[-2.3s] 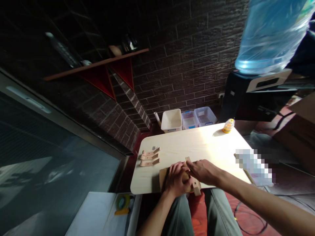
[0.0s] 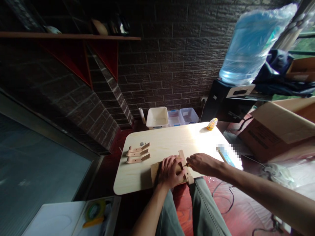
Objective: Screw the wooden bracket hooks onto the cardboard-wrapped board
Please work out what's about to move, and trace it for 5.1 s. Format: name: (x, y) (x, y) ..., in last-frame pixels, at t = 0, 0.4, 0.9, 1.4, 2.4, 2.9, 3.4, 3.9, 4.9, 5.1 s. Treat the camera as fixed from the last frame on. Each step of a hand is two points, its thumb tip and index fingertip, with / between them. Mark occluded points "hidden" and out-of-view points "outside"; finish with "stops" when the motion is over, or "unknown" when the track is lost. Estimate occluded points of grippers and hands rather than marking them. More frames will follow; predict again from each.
yellow and black screwdriver: (192, 165) (192, 166) hidden hidden (192, 161) (195, 171) (196, 172) (195, 172) (196, 169) (210, 169)
right hand: (191, 164)/(190, 165) (191, 167)/(191, 169) (186, 162)/(185, 164) (185, 161)/(185, 162) (189, 162)/(190, 159) (194, 172)/(194, 172) (193, 173)/(195, 176) (192, 171)/(191, 175) (192, 170)/(194, 171) (211, 170)/(208, 172)

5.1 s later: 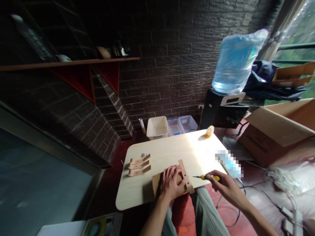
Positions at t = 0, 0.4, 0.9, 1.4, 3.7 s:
cardboard-wrapped board with attached wooden bracket: (171, 185) (176, 189) (187, 190) (187, 190) (183, 174)
yellow and black screwdriver: (207, 178) (220, 189) (219, 199) (215, 206) hidden
left hand: (183, 179)/(182, 170) (183, 178)/(182, 164) (185, 181)/(178, 167) (187, 180)/(179, 167) (192, 166)/(188, 156)
right hand: (208, 178)/(205, 180) (224, 195)/(218, 192) (226, 204)/(217, 200) (222, 212)/(213, 208) unknown

